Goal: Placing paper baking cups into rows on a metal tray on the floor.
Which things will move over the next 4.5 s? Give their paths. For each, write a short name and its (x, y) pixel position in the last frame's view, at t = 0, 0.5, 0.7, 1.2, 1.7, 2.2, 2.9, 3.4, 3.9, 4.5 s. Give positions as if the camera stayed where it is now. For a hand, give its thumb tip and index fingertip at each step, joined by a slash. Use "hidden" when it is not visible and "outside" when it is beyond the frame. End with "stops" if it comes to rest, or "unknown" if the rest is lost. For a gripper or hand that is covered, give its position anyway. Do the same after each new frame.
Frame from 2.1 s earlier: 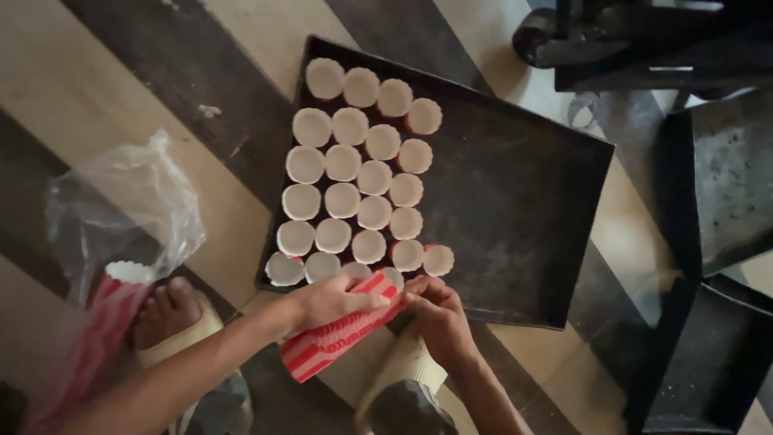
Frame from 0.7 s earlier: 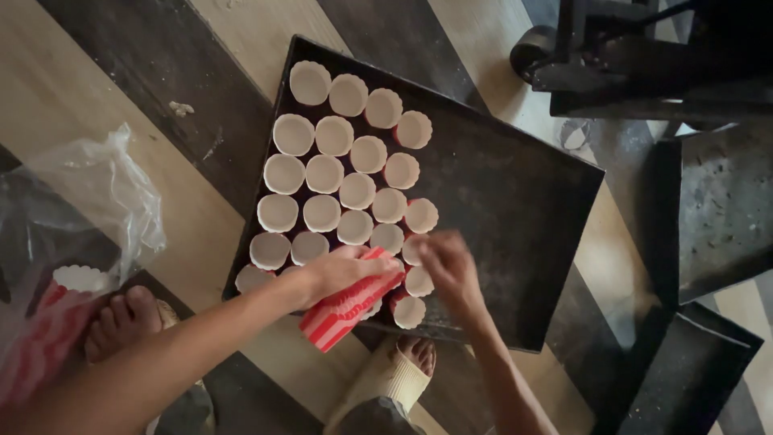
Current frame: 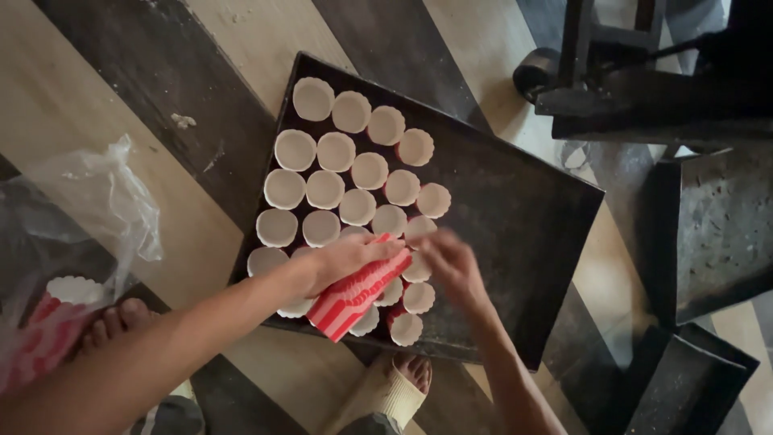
stack of red striped baking cups: (359, 290) (364, 280) (371, 275) (383, 296) (395, 368) (408, 360) (399, 345) (401, 323) (393, 315) (400, 286)
red and white paper cup: hidden (415, 214) (425, 219) (451, 144) stops
red and white paper cup: hidden hidden hidden (421, 246) (450, 323) (437, 315) stops
red and white paper cup: hidden hidden hidden hidden hidden (453, 331) (442, 283) stops
red and white paper cup: hidden hidden hidden hidden hidden hidden (467, 276) (454, 243) stops
red and white paper cup: hidden hidden hidden hidden hidden hidden hidden (433, 295) (441, 265) (441, 246)
left hand: (398, 245)/(401, 261) (413, 234)/(413, 235) (415, 234)/(413, 244) (415, 251)/(421, 267) (431, 334)/(430, 346) (441, 332)/(442, 342) (435, 308)/(433, 319) (433, 294)/(429, 299) (420, 269)/(424, 285) (426, 250)/(430, 257)
right hand: (423, 249)/(413, 244) (438, 224)/(438, 228) (452, 225)/(448, 229) (431, 254)/(431, 251) (446, 342)/(438, 325) (461, 325)/(457, 326) (468, 285)/(464, 283) (449, 296)/(446, 300) (449, 261)/(446, 251) (452, 225)/(453, 218)

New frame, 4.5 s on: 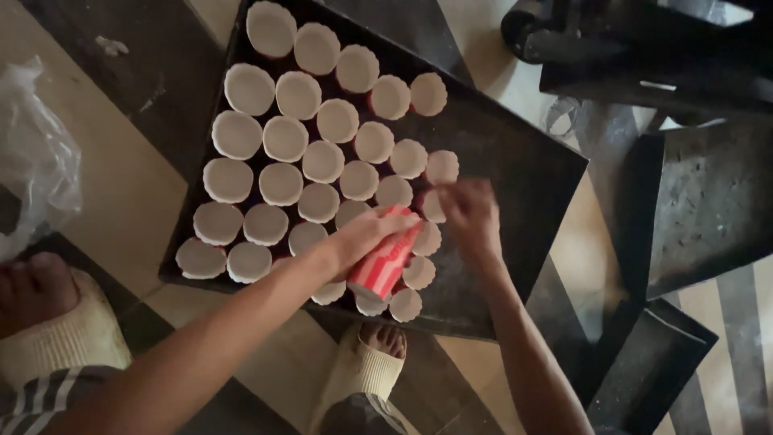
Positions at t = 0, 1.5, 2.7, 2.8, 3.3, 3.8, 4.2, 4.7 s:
stack of red striped baking cups: (384, 256) (397, 331) (419, 331) (422, 325) (402, 310) (417, 307) (438, 314) (434, 301)
red and white paper cup: hidden hidden hidden (455, 303) (441, 249) stops
red and white paper cup: hidden hidden hidden hidden hidden hidden (485, 279) (501, 268)
left hand: (415, 218)/(417, 227) (429, 314)/(425, 315) (454, 314)/(442, 310) (447, 311)/(431, 304) (430, 290)/(421, 294) (442, 291)/(433, 293) (453, 306)/(433, 308) (452, 286)/(444, 295)
right hand: (443, 196)/(444, 189) (445, 316)/(439, 307) (458, 327)/(452, 325) (461, 317)/(455, 323) (442, 297)/(433, 301) (465, 286)/(464, 276) (497, 296)/(493, 301) (457, 301)/(457, 300)

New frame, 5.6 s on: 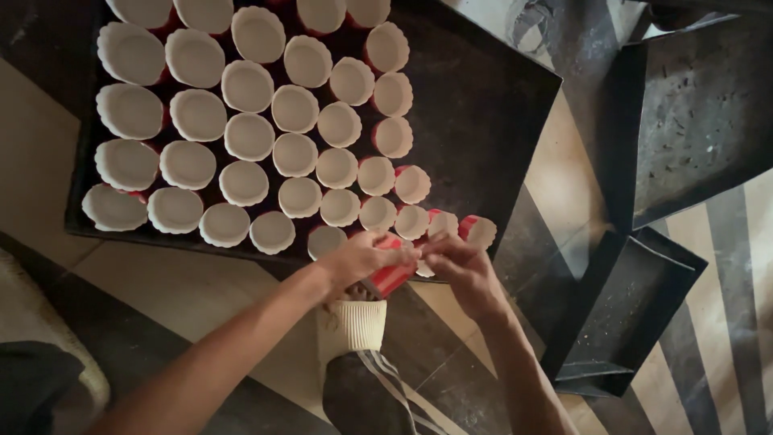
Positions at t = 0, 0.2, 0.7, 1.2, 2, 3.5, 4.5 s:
stack of red striped baking cups: (390, 268) (397, 264) (393, 257) (397, 261) (392, 245) hidden hidden
red and white paper cup: hidden (416, 249) (440, 219) stops
red and white paper cup: hidden hidden hidden (468, 198) (466, 228) stops
left hand: (416, 253)/(404, 253) (418, 257)/(406, 249) (414, 244)/(410, 241) (424, 243)/(411, 233) (397, 248)/(396, 244) outside outside
right hand: (433, 256)/(427, 255) (429, 263)/(429, 264) (446, 220)/(446, 209) (457, 229)/(455, 220) (497, 213)/(489, 204) outside outside

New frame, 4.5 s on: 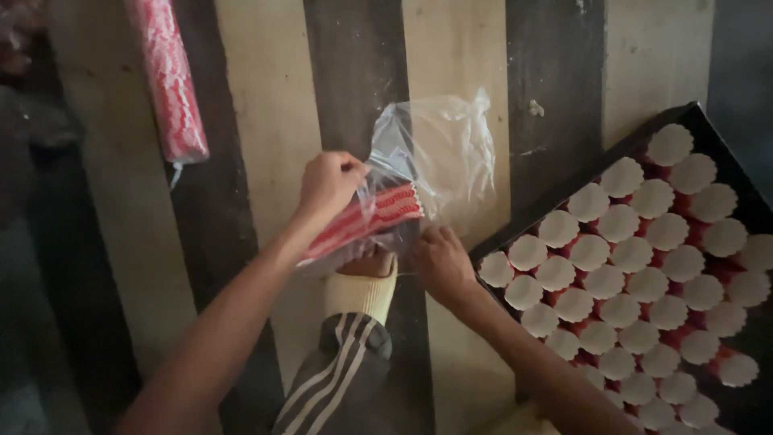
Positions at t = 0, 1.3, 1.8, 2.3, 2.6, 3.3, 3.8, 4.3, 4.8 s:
stack of red striped baking cups: (377, 213) (558, 404) (572, 427) (567, 413) outside outside outside outside (655, 431)
clear plastic bag: (417, 169) (412, 191) stops
red and white paper cup: hidden hidden outside (769, 425) stops
left hand: (362, 164)/(358, 165) (631, 411)/(606, 391) outside/(613, 432) (652, 433)/(604, 405) outside outside outside outside outside/(703, 430)
right hand: (418, 263)/(413, 252) outside/(601, 420) outside outside/(739, 425) outside outside outside outside outside

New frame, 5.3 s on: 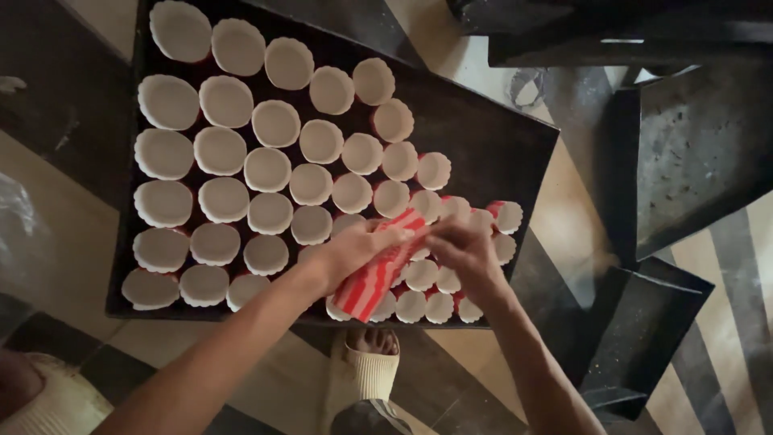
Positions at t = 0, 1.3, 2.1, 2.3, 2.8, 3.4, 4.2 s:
stack of red striped baking cups: (377, 268) (411, 270) (395, 250) (362, 241) (376, 239) (394, 245) (409, 235)
red and white paper cup: hidden (441, 238) (516, 182) (516, 182) (516, 182) (516, 182) hidden
red and white paper cup: hidden hidden (427, 214) (454, 152) (422, 131) stops
red and white paper cup: hidden hidden hidden hidden (443, 169) (460, 139) (460, 139)
red and white paper cup: hidden hidden hidden hidden hidden (447, 204) (486, 154)
left hand: (404, 229)/(404, 243) (445, 241)/(435, 245) (429, 225)/(416, 223) (388, 208)/(388, 216) (409, 199)/(412, 209) (428, 213)/(410, 209) (435, 210)/(421, 218)
right hand: (443, 230)/(434, 234) (463, 251)/(458, 255) (454, 232)/(448, 236) (469, 175)/(465, 169) (464, 178)/(458, 180) (470, 214)/(460, 210) (490, 174)/(490, 171)

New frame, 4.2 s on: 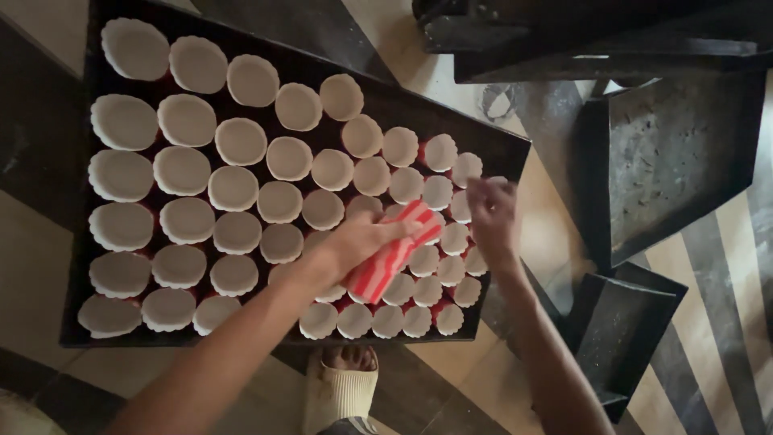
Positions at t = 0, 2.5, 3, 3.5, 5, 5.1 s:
stack of red striped baking cups: (393, 254) hidden hidden hidden (144, 388) (140, 394)
crumb-stained black metal tray: (674, 160) (674, 160) (648, 169) (512, 206) (322, 226) (322, 226)
small black metal tray: (618, 341) (632, 368) (601, 333) stops
right hand: (472, 189)/(471, 185) (564, 342)/(571, 318) (544, 219)/(550, 212) (325, 241)/(338, 198) (215, 332)/(214, 322) (212, 350)/(210, 342)

